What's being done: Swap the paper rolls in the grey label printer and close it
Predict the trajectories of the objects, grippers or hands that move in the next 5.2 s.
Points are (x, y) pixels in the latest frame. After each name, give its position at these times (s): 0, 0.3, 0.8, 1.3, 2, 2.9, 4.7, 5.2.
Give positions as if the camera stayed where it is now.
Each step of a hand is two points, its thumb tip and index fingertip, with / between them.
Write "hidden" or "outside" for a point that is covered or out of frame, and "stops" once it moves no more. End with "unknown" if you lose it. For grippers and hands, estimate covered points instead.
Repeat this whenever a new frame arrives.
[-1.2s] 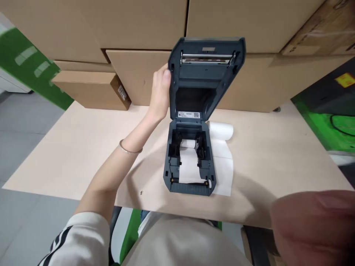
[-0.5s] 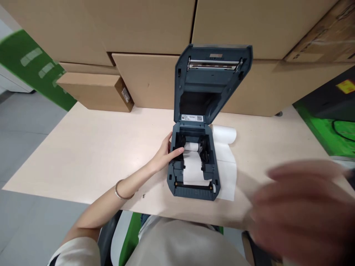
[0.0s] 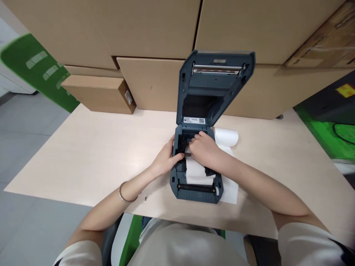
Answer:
thin narrow white paper roll: (192, 150) (194, 148) (249, 145) (244, 145) hidden hidden (246, 149) (246, 149)
thick wide white label roll: (226, 137) (226, 137) (226, 137) (226, 137) (229, 139) (195, 146) stops
left hand: (183, 155)/(181, 134) (177, 153)/(180, 134) (177, 153)/(180, 135) (176, 153)/(180, 134) (177, 153)/(179, 134) (178, 154)/(179, 135) (179, 148)/(179, 136) unknown
right hand: (192, 148)/(194, 153) (195, 145)/(196, 149) (240, 143)/(249, 143) (241, 146)/(238, 140) (231, 148)/(225, 133) (199, 154)/(192, 140) (210, 197)/(203, 185) (255, 52)/(239, 42)

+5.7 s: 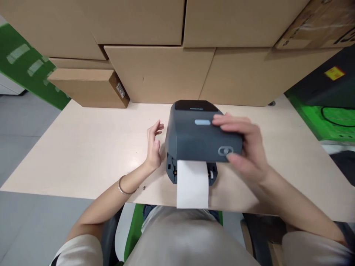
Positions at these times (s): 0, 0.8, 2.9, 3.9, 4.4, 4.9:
grey label printer's hinged lid: (201, 132) (193, 146) (193, 145) (194, 145) (205, 90) (200, 70)
left hand: (157, 140)/(160, 122) (179, 179)/(191, 169) (183, 182)/(197, 161) (157, 184)/(166, 150) (176, 141)/(171, 125) (173, 144)/(175, 126)
right hand: (223, 153)/(221, 130) (211, 162)/(216, 166) (204, 168)/(204, 167) (216, 179)/(204, 167) (253, 100)/(239, 90) (233, 61)/(233, 25)

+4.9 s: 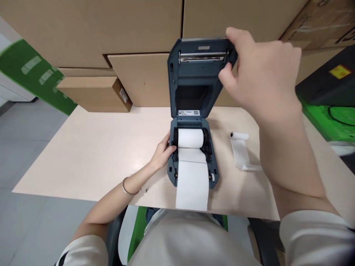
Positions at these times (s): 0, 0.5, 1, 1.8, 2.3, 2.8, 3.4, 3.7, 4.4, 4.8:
thin narrow white paper roll: (240, 135) (240, 135) (240, 135) (240, 135) (248, 135) (220, 139) (189, 142) (187, 145) (189, 142) (189, 142)
thick wide white label roll: (191, 138) (190, 138) (206, 127) (219, 123) stops
left hand: (175, 147)/(176, 129) (175, 147)/(178, 131) (174, 148)/(178, 131) (175, 147)/(179, 130) (175, 147)/(178, 130) (175, 147)/(178, 130) (175, 147)/(178, 130) (176, 147)/(178, 130) (179, 147)/(178, 131) (183, 146)/(177, 131)
right hand: (230, 66)/(228, 33) (192, 146)/(188, 134) (212, 140)/(204, 118) (222, 129)/(222, 118) (246, 136)/(249, 135) unknown

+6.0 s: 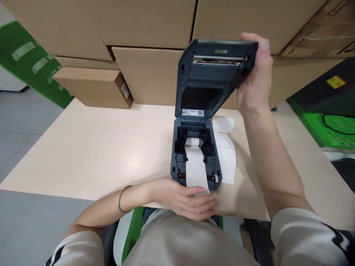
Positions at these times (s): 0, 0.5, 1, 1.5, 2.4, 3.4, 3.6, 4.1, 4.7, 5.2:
grey label printer's hinged lid: (210, 75) (204, 143) (198, 150) (198, 151) (198, 151) (210, 131) (215, 93) (208, 75) stops
thin narrow white paper roll: (192, 142) (192, 142) (192, 142) (192, 142) (192, 142) (192, 142) (192, 142) (192, 142) (193, 145) (250, 124)
left hand: (195, 209)/(205, 217) (193, 218)/(202, 239) (194, 218)/(199, 210) (186, 179)/(194, 168) (183, 178)/(202, 170) unknown
right hand: (264, 44)/(237, 39) (223, 175)/(217, 154) (211, 182)/(205, 176) (213, 175)/(213, 159) (214, 177)/(202, 166) (230, 161)/(231, 129) (249, 98)/(237, 77) (243, 33)/(233, 38) (191, 124)/(180, 126) (250, 128)/(248, 123)

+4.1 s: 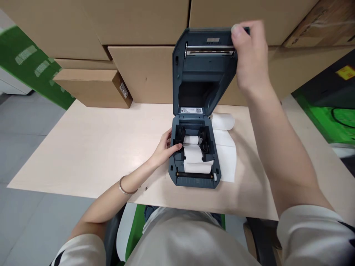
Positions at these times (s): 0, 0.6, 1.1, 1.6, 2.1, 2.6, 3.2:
thin narrow white paper roll: (191, 140) (192, 143) (250, 120) (239, 132) stops
thick wide white label roll: (223, 122) (223, 122) (223, 122) (223, 122) (221, 125) (196, 143) (188, 136)
left hand: (181, 144)/(177, 128) (174, 144)/(180, 127) stops
right hand: (238, 23)/(229, 30) (189, 122)/(179, 125) (251, 125)/(249, 120) (239, 131)/(235, 117) (224, 133)/(217, 119) (205, 154)/(193, 128) (189, 142)/(181, 127)

